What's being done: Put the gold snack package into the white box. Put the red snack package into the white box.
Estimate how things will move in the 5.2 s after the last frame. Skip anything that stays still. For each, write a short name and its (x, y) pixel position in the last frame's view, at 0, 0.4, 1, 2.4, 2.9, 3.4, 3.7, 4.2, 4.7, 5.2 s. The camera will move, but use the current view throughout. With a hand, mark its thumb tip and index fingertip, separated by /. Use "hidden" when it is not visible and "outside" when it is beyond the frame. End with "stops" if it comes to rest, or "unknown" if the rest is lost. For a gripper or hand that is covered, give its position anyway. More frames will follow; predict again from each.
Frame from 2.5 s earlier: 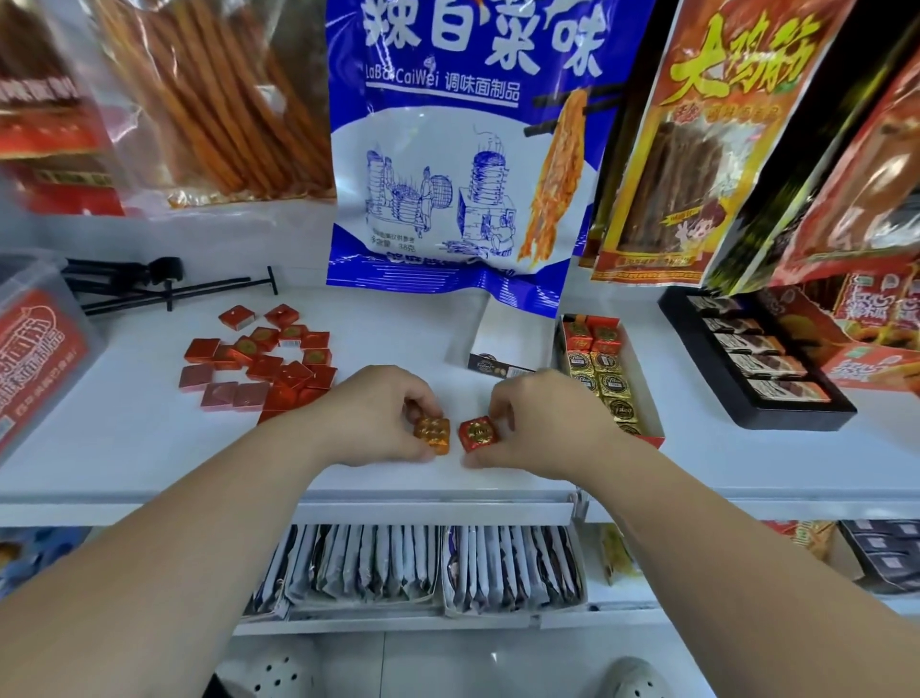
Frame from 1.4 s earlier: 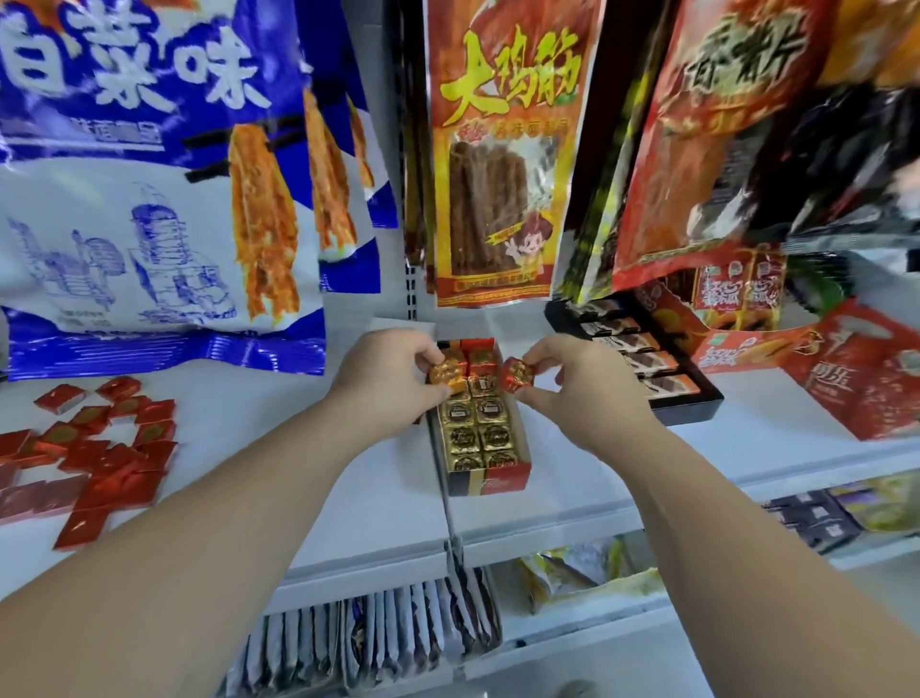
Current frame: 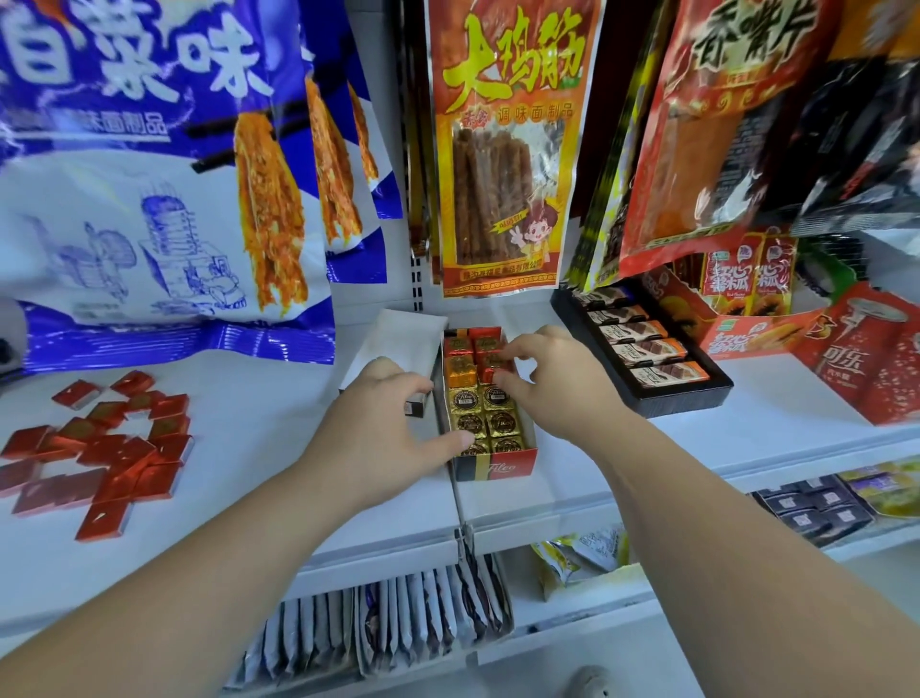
red display box of gold candies: (484, 406) (492, 405) (539, 357) (553, 344) stops
shallow white cardboard box: (397, 354) (397, 354) (397, 354) (391, 366) (378, 358) (369, 366) (386, 376) stops
red square snack with gold seal: (102, 521) (102, 521) (102, 521) (102, 521) (102, 521) (100, 502) (108, 495) (82, 511) (106, 538) (157, 539)
red square snack with gold seal: (155, 482) (155, 482) (155, 482) (155, 482) (155, 482) (155, 482) (155, 483) (155, 485) (173, 504) (242, 498)
left hand: (473, 432)/(437, 380) (496, 456)/(483, 414) (550, 396)/(528, 360) (336, 451)/(323, 397) (125, 546)/(97, 491) (109, 516)/(114, 504) (79, 486)/(118, 488) (67, 507)/(83, 484) (110, 561)/(117, 515) (161, 559)/(164, 523)
right hand: (494, 373)/(500, 356) (516, 419)/(518, 397) (591, 403)/(637, 377) (382, 433)/(401, 383) (335, 443)/(345, 395) (302, 443)/(319, 407) (119, 523)/(106, 462) (155, 512)/(154, 469) (164, 509)/(177, 504) (255, 481)/(241, 466)

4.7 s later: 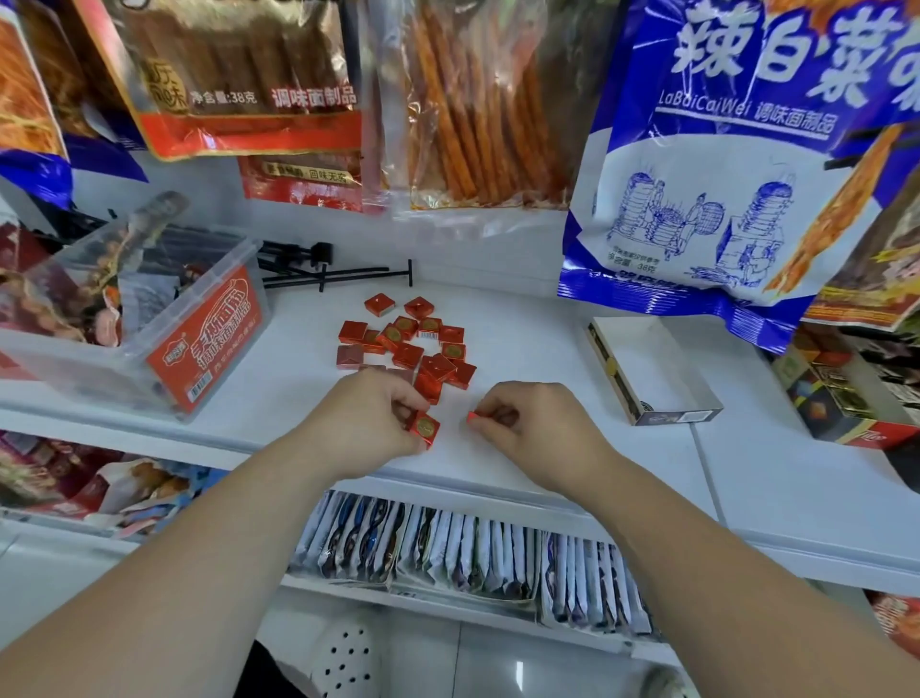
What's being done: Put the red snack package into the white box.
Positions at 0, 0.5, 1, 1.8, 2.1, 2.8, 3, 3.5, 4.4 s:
shallow white cardboard box: (651, 368) (651, 368) (651, 368) (651, 368) (651, 368) (651, 368) (651, 368) (675, 408) (667, 384)
red square snack with gold seal: (423, 427) (461, 443) (508, 424) (584, 455) (586, 456) (647, 418) (664, 410) (665, 405) (642, 426)
red square snack with gold seal: (476, 419) (517, 433) (542, 421) (639, 451) (647, 456) (669, 415) (683, 407) (673, 393) (647, 414)
left hand: (429, 446)/(432, 413) (466, 460)/(469, 432) (516, 445)/(514, 417) (595, 471)/(594, 423) (602, 486)/(606, 445) (647, 440)/(659, 400) (670, 433)/(667, 383) (646, 434)/(643, 420) (654, 443)/(646, 412)
right hand: (470, 421)/(475, 420) (533, 423)/(517, 406) (545, 440)/(548, 412) (642, 471)/(637, 441) (643, 474)/(641, 447) (663, 439)/(663, 410) (676, 432)/(677, 402) (665, 408)/(667, 389) (664, 395)/(650, 398)

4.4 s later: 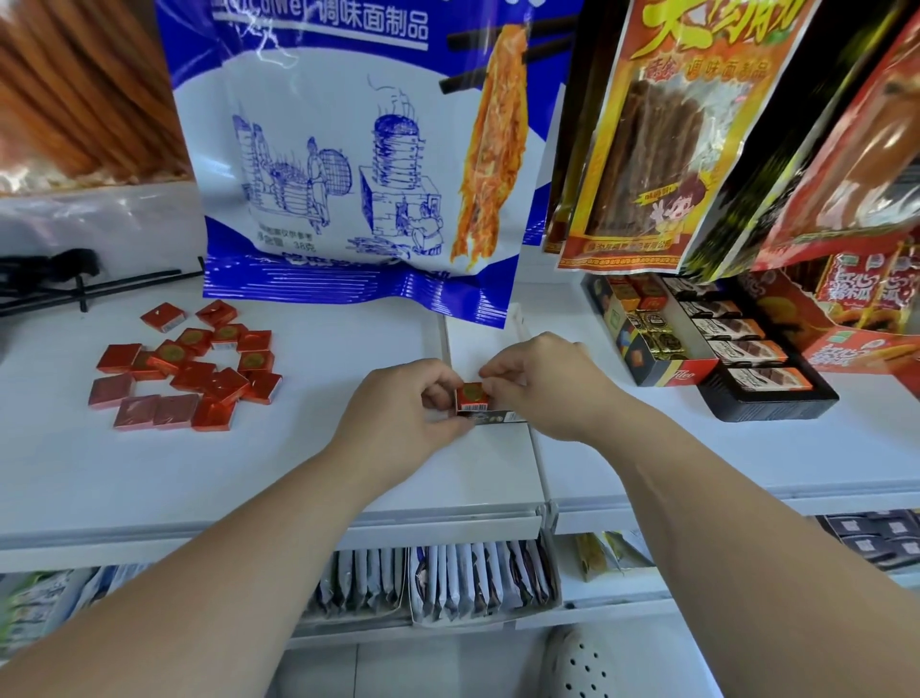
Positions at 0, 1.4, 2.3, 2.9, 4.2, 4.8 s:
red square snack with gold seal: (213, 414) (249, 416) (286, 463) (312, 469) (504, 396) hidden
red square snack with gold seal: (224, 384) (333, 428) (358, 461) (355, 457) (508, 382) (503, 398)
left hand: (476, 426)/(465, 394) (264, 415)/(256, 430) (312, 488)/(300, 437) (320, 490)/(323, 459) (470, 407)/(464, 373) (471, 411)/(464, 380)
right hand: (487, 371)/(478, 375) (343, 410)/(327, 400) (358, 479)/(356, 442) (362, 477)/(358, 442) (510, 400)/(508, 377) (508, 392)/(505, 384)

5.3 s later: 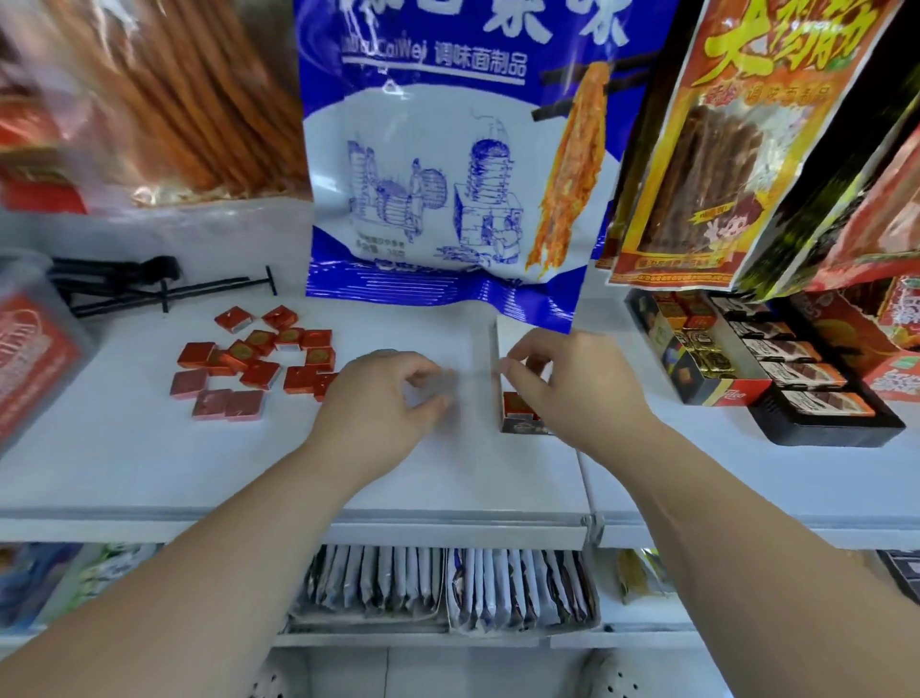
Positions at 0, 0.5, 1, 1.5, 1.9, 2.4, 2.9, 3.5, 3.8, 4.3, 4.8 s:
shallow white cardboard box: (529, 371) (529, 371) (529, 371) (529, 371) (529, 371) (529, 371) (529, 371) (529, 371) (546, 375) stops
red square snack with gold seal: (300, 380) (300, 380) (335, 406) (353, 454) (349, 457) (361, 456) (371, 462) (489, 395) (584, 386) (577, 409) hidden
red square snack with gold seal: (325, 386) (325, 386) (370, 410) (401, 452) (396, 458) (410, 445) (380, 452) (498, 385) (592, 373) (577, 396) (579, 409)
left hand: (446, 396)/(441, 370) (284, 394)/(294, 363) (336, 396)/(332, 414) (348, 432)/(355, 443) (378, 473)/(331, 456) (369, 477)/(366, 453) (382, 484)/(367, 451) (503, 412)/(488, 381) (536, 424)/(514, 365) (519, 416)/(515, 387) (515, 415)/(516, 392)
right hand: (502, 356)/(509, 361) (336, 399)/(328, 356) (366, 410)/(365, 408) (411, 433)/(397, 431) (399, 474)/(384, 429) (412, 462)/(408, 435) (380, 473)/(377, 443) (497, 415)/(493, 381) (586, 393)/(591, 352) (580, 409)/(565, 388) (587, 404)/(568, 390)

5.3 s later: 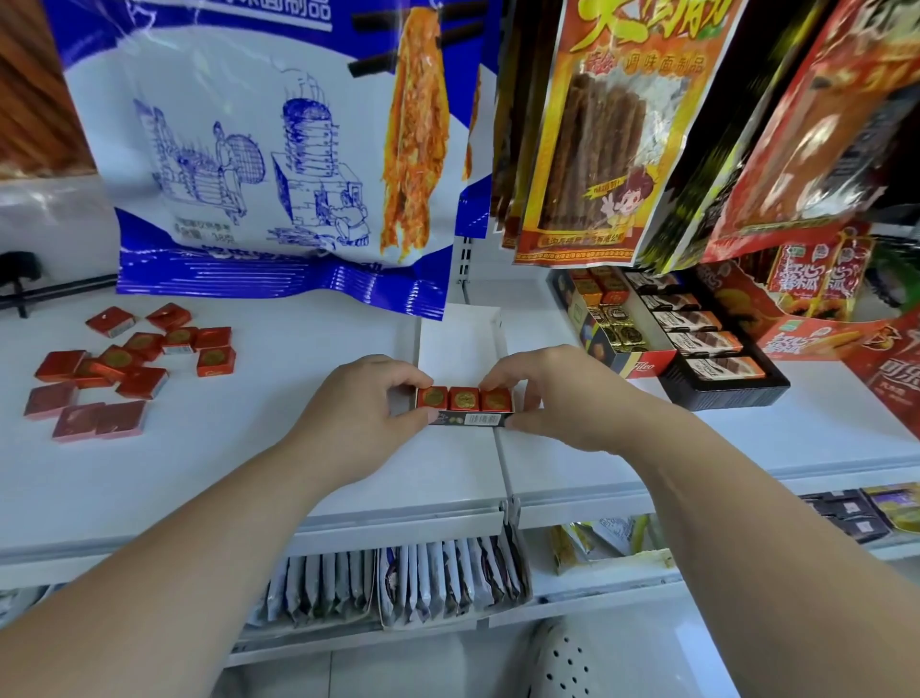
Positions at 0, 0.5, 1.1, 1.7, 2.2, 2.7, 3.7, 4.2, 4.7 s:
shallow white cardboard box: (463, 364) (427, 361) stops
red square snack with gold seal: (141, 381) (141, 381) (142, 383) (194, 405) (246, 478) (250, 457) (279, 456) (280, 454) (294, 462)
red square snack with gold seal: (216, 361) (216, 361) (209, 364) (278, 403) (328, 449) (329, 450) (334, 455) (336, 455) (341, 449)
left hand: (430, 408)/(432, 380) (357, 400)/(347, 356) (142, 391)/(143, 351) (194, 401)/(200, 397) (229, 416)/(268, 401) (263, 470)/(275, 446) (272, 475)/(291, 439) (268, 477)/(279, 440) (313, 481)/(284, 442)
right hand: (503, 419)/(482, 397) (404, 407)/(408, 365) (194, 407)/(196, 336) (263, 415)/(263, 407) (329, 466)/(313, 442) (320, 468)/(310, 441) (313, 481)/(349, 452) (326, 472)/(328, 445) (331, 466)/(329, 439)

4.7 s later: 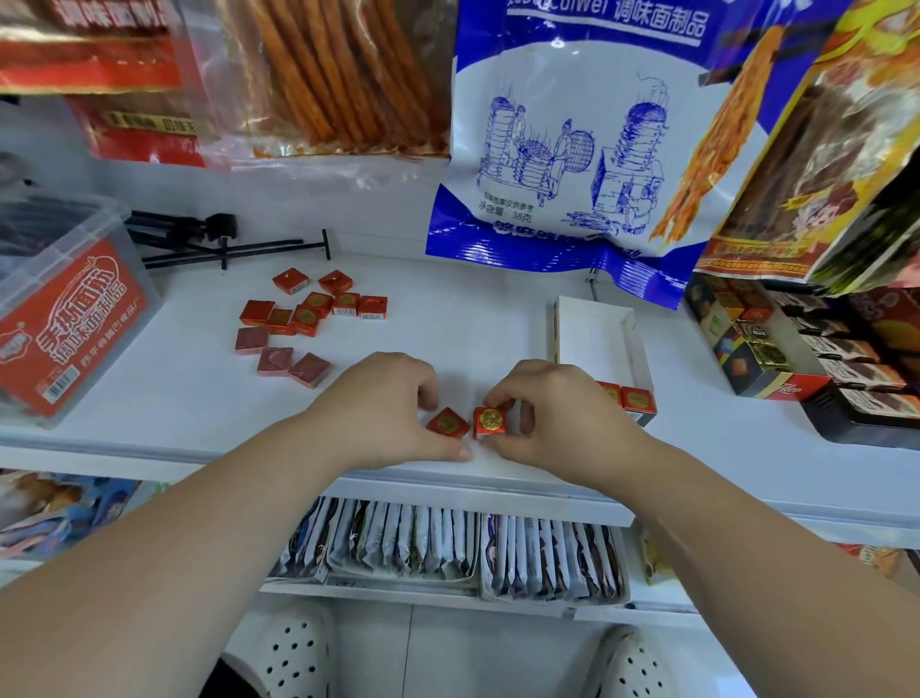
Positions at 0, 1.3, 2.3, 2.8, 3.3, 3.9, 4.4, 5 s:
red square snack with gold seal: (447, 425) (561, 376) (582, 375) hidden hidden hidden hidden hidden
red square snack with gold seal: (490, 420) (573, 366) (590, 364) (576, 371) stops
red square snack with gold seal: (305, 319) (305, 319) (305, 319) (305, 319) (305, 319) (305, 319) (310, 321) (420, 425)
red square snack with gold seal: (372, 307) (372, 307) (372, 307) (372, 307) (372, 307) (372, 307) (389, 328) (466, 403)
left hand: (468, 444)/(440, 406) (565, 396)/(569, 335) (568, 401)/(577, 364) (563, 404)/(567, 362) (501, 350)/(497, 327) (294, 321)/(293, 285) (319, 321)/(308, 305) (415, 435)/(430, 406)
right hand: (485, 434)/(482, 410) (575, 394)/(577, 368) (588, 371)/(589, 361) (584, 370)/(582, 369) (554, 337)/(557, 329) (379, 325)/(387, 288) (377, 335)/(383, 330) (475, 392)/(458, 391)

